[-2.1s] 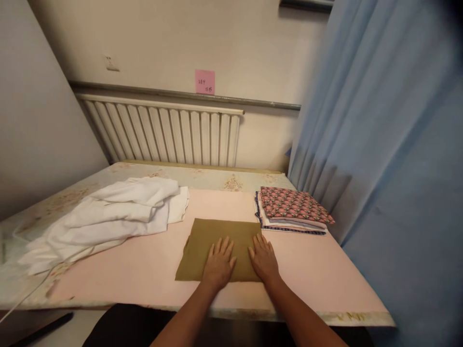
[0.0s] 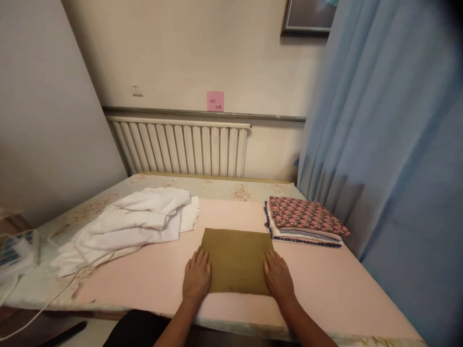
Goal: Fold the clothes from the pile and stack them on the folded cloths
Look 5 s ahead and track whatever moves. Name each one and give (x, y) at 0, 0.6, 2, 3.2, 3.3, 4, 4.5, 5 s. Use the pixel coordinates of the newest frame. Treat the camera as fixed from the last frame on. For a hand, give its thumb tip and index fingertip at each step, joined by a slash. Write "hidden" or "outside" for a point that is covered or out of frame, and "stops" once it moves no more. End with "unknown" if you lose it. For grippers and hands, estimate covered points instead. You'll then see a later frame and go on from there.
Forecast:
olive green folded cloth: (237, 259) (237, 259) (234, 256) (309, 197) (309, 198) (302, 208) (305, 212) (303, 216)
left hand: (207, 263)/(208, 251) (207, 263)/(207, 251) (211, 245)/(210, 248) (283, 191)/(283, 185) (284, 193)/(284, 187) (281, 206)/(280, 204) (284, 202)/(281, 194) (293, 209)/(292, 203)

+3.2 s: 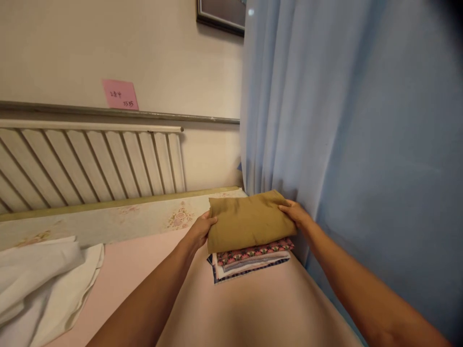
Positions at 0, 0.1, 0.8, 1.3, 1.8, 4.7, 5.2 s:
olive green folded cloth: (250, 221) (251, 221) (247, 233) (251, 235) stops
white collared dress: (36, 267) (36, 267) (36, 267) (36, 267) (36, 267) (135, 284) (169, 306)
left hand: (220, 220)/(221, 209) (222, 221)/(222, 211) (223, 236)/(223, 232) (225, 231)/(222, 218) (239, 233)/(237, 223) outside/(93, 337) outside
right hand: (278, 207)/(276, 203) (279, 209)/(277, 205) (258, 210)/(257, 201) (240, 233)/(240, 222) (244, 231)/(241, 222) outside outside

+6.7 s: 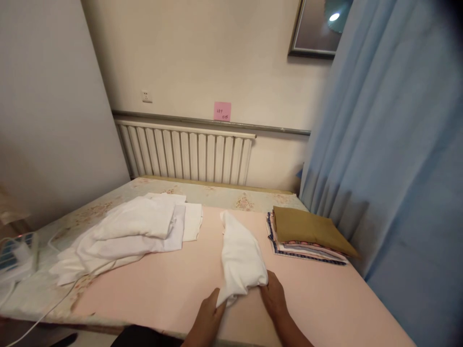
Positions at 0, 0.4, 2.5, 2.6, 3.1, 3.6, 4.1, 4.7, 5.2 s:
white collared dress: (241, 261) (239, 268) (268, 297) (271, 298) (284, 263) (229, 249) (231, 252) (228, 270) (229, 274)
left hand: (226, 298)/(230, 296) (227, 295)/(237, 292) (235, 289)/(240, 263) (238, 284)/(243, 265) (240, 280)/(244, 276) (204, 256)/(204, 261) (191, 274)/(194, 279) (170, 294)/(171, 299) (169, 306)/(169, 313)
right hand: (261, 276)/(258, 270) (261, 292)/(250, 290) (296, 310)/(294, 295) (300, 309)/(298, 293) (309, 230)/(298, 221) (262, 234)/(260, 228) (283, 267)/(280, 268) (297, 306)/(294, 312) (306, 312)/(305, 322)

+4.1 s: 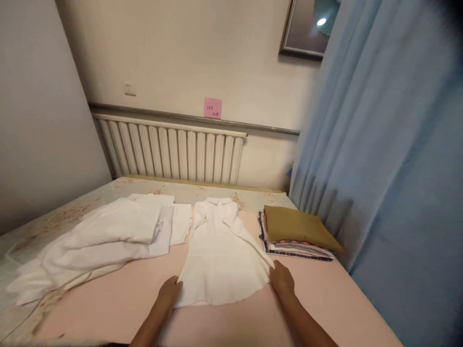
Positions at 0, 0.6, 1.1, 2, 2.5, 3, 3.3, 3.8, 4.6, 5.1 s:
white collared dress: (221, 254) (218, 274) (219, 278) (219, 276) stops
left hand: (178, 281)/(181, 287) (154, 304)/(156, 310) (153, 318)/(152, 326) (205, 305)/(206, 284) (208, 315)/(209, 291) outside/(226, 314) (217, 345)/(229, 322) (216, 341)/(229, 329) outside/(232, 340) (223, 346)/(229, 346)
right hand: (274, 268)/(271, 268) (288, 306)/(284, 313) (296, 312)/(295, 322) (299, 310)/(298, 314) (300, 312)/(298, 314) (300, 313)/(297, 314) (301, 312)/(298, 313) (301, 312)/(298, 313) (301, 312)/(298, 314) (301, 313)/(299, 318)

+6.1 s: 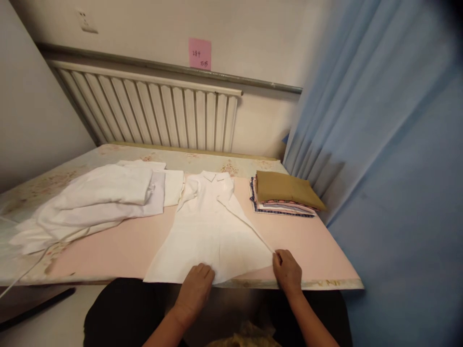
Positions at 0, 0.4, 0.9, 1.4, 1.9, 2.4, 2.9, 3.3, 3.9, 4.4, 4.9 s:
left hand: (209, 277)/(212, 281) (214, 279)/(216, 282) (214, 279)/(218, 281) (216, 277)/(219, 271) (211, 250)/(213, 236) (209, 247)/(208, 232) (193, 239)/(189, 226) stops
right hand: (278, 254)/(275, 255) (277, 254)/(276, 255) (278, 254)/(276, 255) (280, 252)/(277, 251) (236, 244)/(235, 234) (242, 241)/(244, 230) stops

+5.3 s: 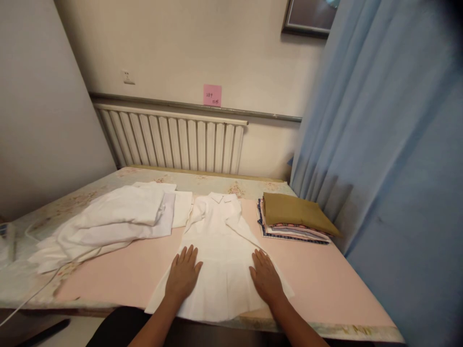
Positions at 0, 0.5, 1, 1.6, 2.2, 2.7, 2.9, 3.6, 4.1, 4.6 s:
right hand: (253, 267)/(252, 254) (253, 267)/(252, 254) (253, 267)/(252, 254) (253, 267)/(253, 254) (253, 267)/(253, 255) (253, 267)/(253, 254) (253, 265)/(251, 255) (224, 260)/(224, 247) (229, 260)/(229, 248) (239, 260)/(240, 249)

